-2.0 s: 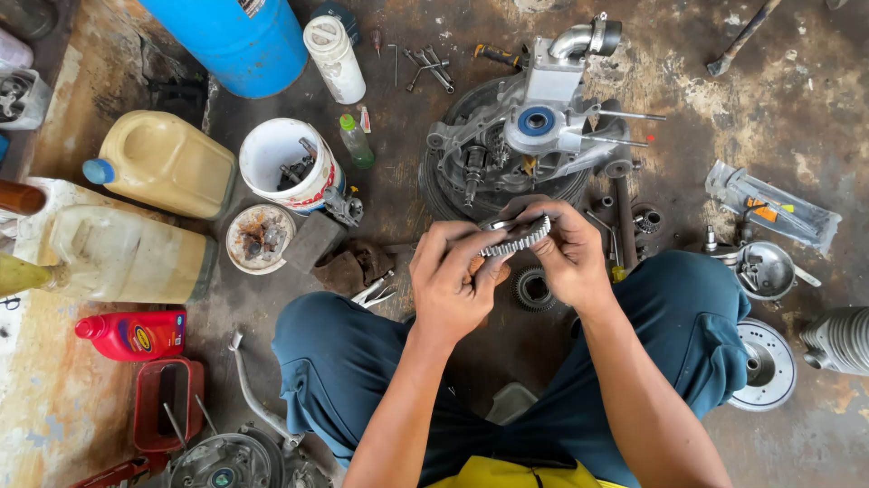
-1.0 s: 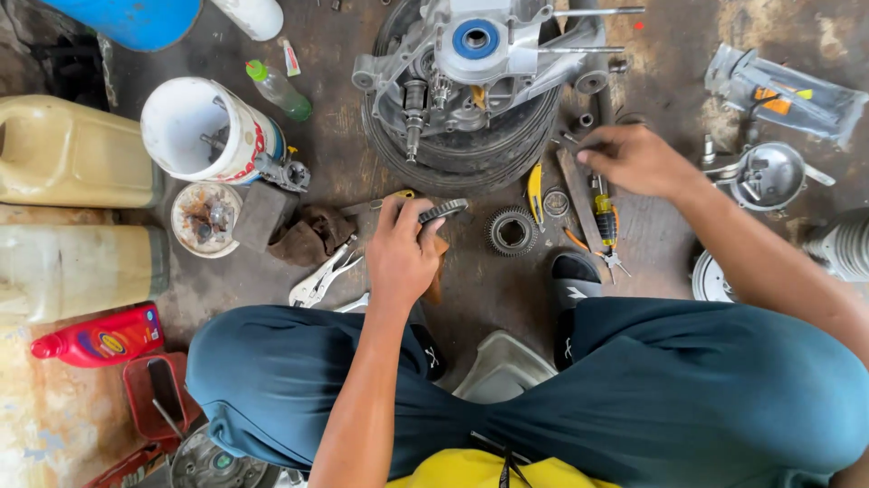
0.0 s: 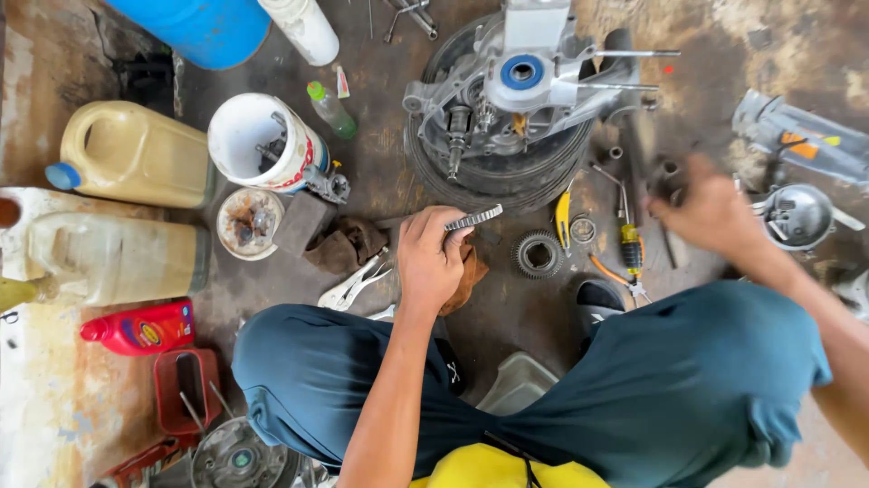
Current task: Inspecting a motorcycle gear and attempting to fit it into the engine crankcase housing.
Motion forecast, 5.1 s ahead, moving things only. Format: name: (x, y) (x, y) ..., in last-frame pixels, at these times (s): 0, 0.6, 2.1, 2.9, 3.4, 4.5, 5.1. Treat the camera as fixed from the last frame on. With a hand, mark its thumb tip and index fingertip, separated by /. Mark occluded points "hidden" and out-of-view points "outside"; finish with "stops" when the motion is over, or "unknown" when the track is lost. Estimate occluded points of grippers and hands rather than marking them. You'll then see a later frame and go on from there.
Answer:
toothed metal gear: (472, 220) (447, 216) (337, 270) (346, 275) stops
wooden-handled wire brush: (650, 183) (498, 271) (361, 271) (403, 291) (363, 279) (389, 235) (390, 237)
left hand: (465, 229)/(463, 220) (453, 219)/(445, 215) (345, 266)/(341, 268) (351, 275)/(343, 271) (367, 269)/(351, 264) (355, 278)/(345, 272) (353, 274)/(346, 270)
right hand: (656, 205)/(672, 155) (492, 302)/(487, 253) (365, 291)/(342, 257) (410, 326)/(392, 276) (367, 304)/(347, 268) (401, 258)/(393, 206) (399, 258)/(394, 209)

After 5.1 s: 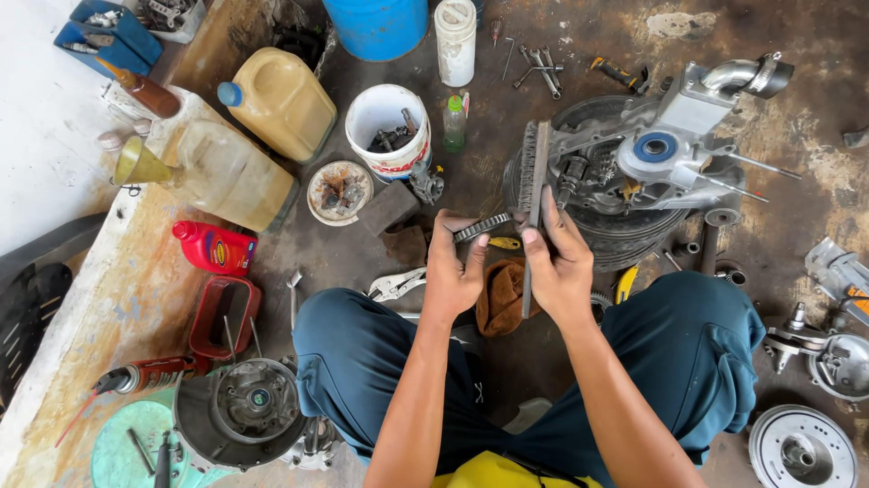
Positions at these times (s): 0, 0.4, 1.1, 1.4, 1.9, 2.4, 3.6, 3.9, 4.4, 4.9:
wooden-handled wire brush: (534, 210) (504, 252) (558, 203) (532, 204) (526, 259) (513, 258) (529, 264) (518, 241) (549, 205) (523, 233)
right hand: (530, 231)/(547, 189) (496, 280)/(494, 244) (556, 223)/(563, 175) (533, 224)/(546, 182) (516, 289)/(524, 242) (504, 283)/(505, 245) (524, 298)/(524, 256) (512, 265)/(512, 228) (546, 230)/(558, 184) (523, 261)/(527, 214)

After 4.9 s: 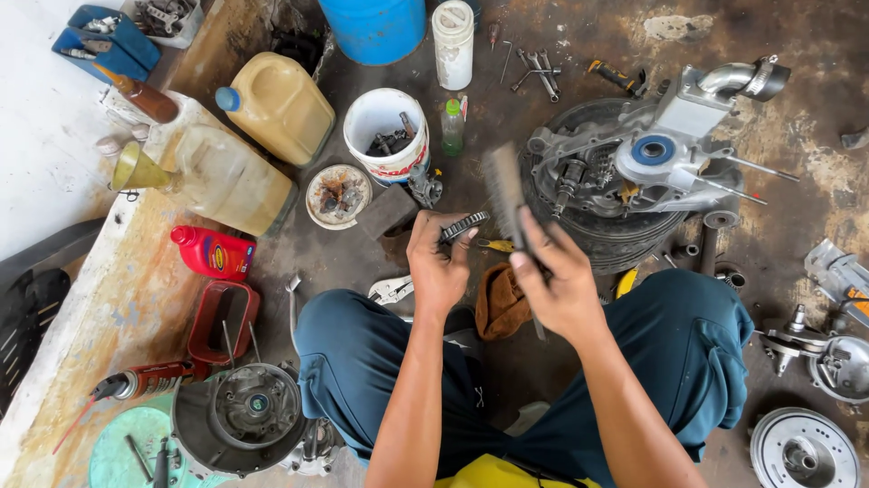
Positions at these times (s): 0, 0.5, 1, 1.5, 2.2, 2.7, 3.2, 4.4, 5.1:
toothed metal gear: (463, 225) (472, 230) (469, 237) (472, 236) (490, 239) (486, 236) (486, 235) (487, 233) (472, 239)
wooden-handled wire brush: (517, 230) (542, 212) (500, 257) (500, 220) (535, 202) (533, 209) (532, 271) (581, 217) (518, 276)
left hand: (471, 226)/(468, 221) (481, 232)/(470, 228) (483, 240)/(478, 233) (488, 238)/(473, 232) (493, 240)/(486, 237) (487, 238)/(481, 231) (493, 233)/(487, 234) (492, 238)/(480, 236) (493, 238)/(485, 231)
right hand: (518, 259)/(522, 211) (541, 231)/(544, 183) (498, 281)/(492, 242) (496, 246)/(495, 203) (538, 224)/(543, 173) (533, 234)/(546, 189) (523, 302)/(531, 258) (577, 241)/(590, 194) (513, 307)/(517, 268)

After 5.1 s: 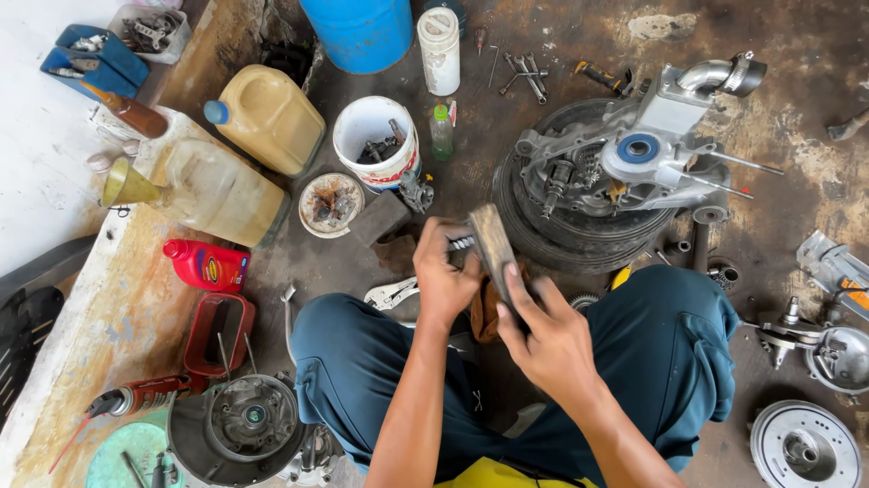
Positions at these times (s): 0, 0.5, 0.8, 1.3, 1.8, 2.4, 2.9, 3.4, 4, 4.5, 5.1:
toothed metal gear: (462, 243) (475, 243) (472, 239) (486, 246) (485, 240) (480, 243) (483, 236) (486, 241) (483, 245) (479, 242) (476, 237)
wooden-handled wire brush: (506, 278) (501, 244) (504, 265) (526, 214) (534, 217) (507, 236) (516, 240) (535, 213) (535, 216) (526, 228) (525, 222)
left hand: (482, 241)/(473, 234) (485, 249)/(477, 239) (486, 249)/(475, 238) (494, 246)/(483, 243) (496, 245)/(472, 243) (491, 241)/(485, 242) (489, 239)/(478, 237) (490, 241)/(479, 241) (499, 249)/(491, 240) (487, 243)/(482, 240) (488, 241)/(478, 237)
right hand: (503, 309)/(505, 270) (496, 266)/(498, 229) (502, 292)/(504, 252) (534, 239)/(541, 197) (540, 233)/(548, 203) (501, 257)/(507, 215) (506, 263)/(516, 225) (539, 235)/(546, 192) (538, 232)/(545, 197) (529, 244)/(537, 204) (521, 252)/(530, 205)

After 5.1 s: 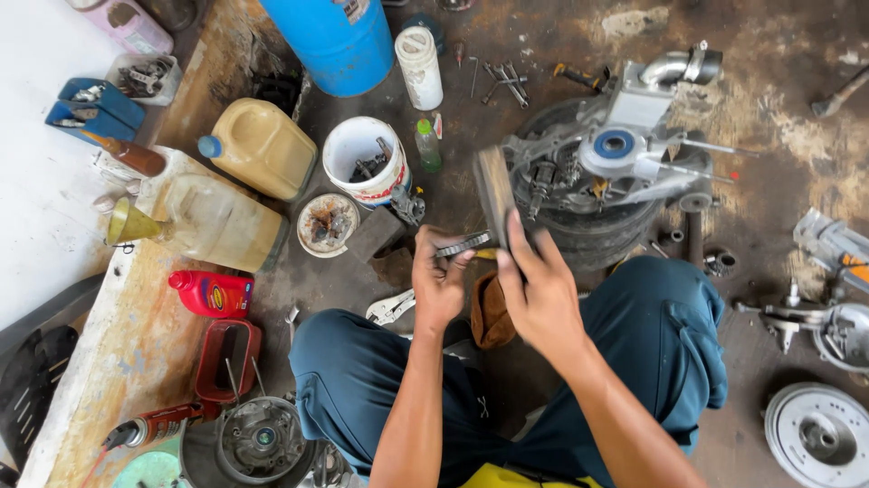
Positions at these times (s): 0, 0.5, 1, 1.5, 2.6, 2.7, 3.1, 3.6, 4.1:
toothed metal gear: (462, 245) (438, 236) (449, 235) (470, 241) (563, 240) (565, 238) (575, 240) (554, 241) (540, 242)
wooden-handled wire brush: (504, 228) (486, 254) (509, 252) (519, 207) (656, 301) (649, 296) (652, 313) (660, 308) (660, 308)
left hand: (474, 248)/(464, 245) (438, 237)/(438, 234) (450, 239)/(448, 234) (470, 243)/(468, 236) (562, 239)/(564, 231) (564, 237)/(567, 230) (572, 238)/(574, 227) (545, 234)/(549, 221) (531, 240)/(534, 225)
right hand: (503, 257)/(508, 210) (487, 284)/(488, 241) (509, 284)/(513, 234) (527, 232)/(518, 193) (655, 306)/(668, 302) (652, 303)/(658, 304) (659, 306)/(663, 297) (602, 267)/(607, 251) (544, 250)/(554, 241)

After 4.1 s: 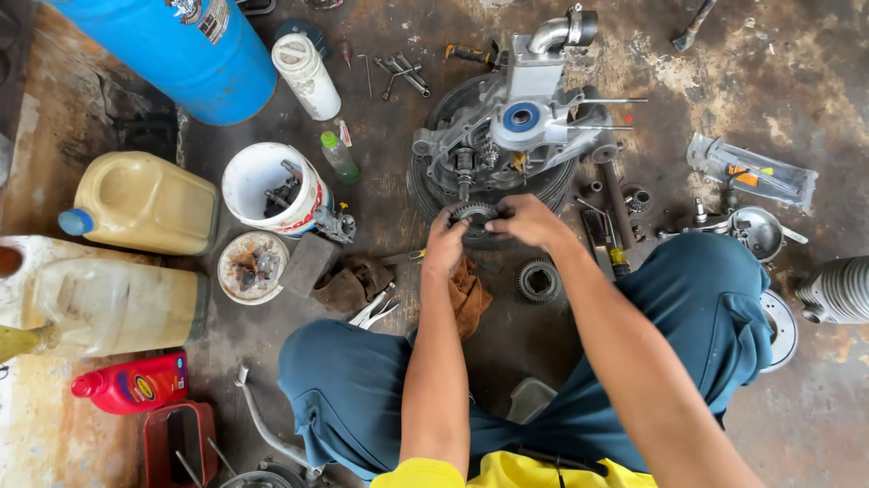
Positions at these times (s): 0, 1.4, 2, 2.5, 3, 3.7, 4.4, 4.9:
toothed metal gear: (477, 220) (469, 179) (469, 177) (469, 171) (467, 168) stops
left hand: (468, 220)/(466, 204) (455, 171)/(450, 159) (455, 172)/(454, 160) (449, 177)/(450, 163) (446, 186)/(449, 164) stops
right hand: (484, 226)/(490, 215) (486, 191)/(489, 188) (486, 187)/(489, 185) (488, 183)/(492, 182) (487, 181)/(491, 182) (489, 179)/(492, 179) (486, 175)/(487, 180) (484, 174)/(485, 183)

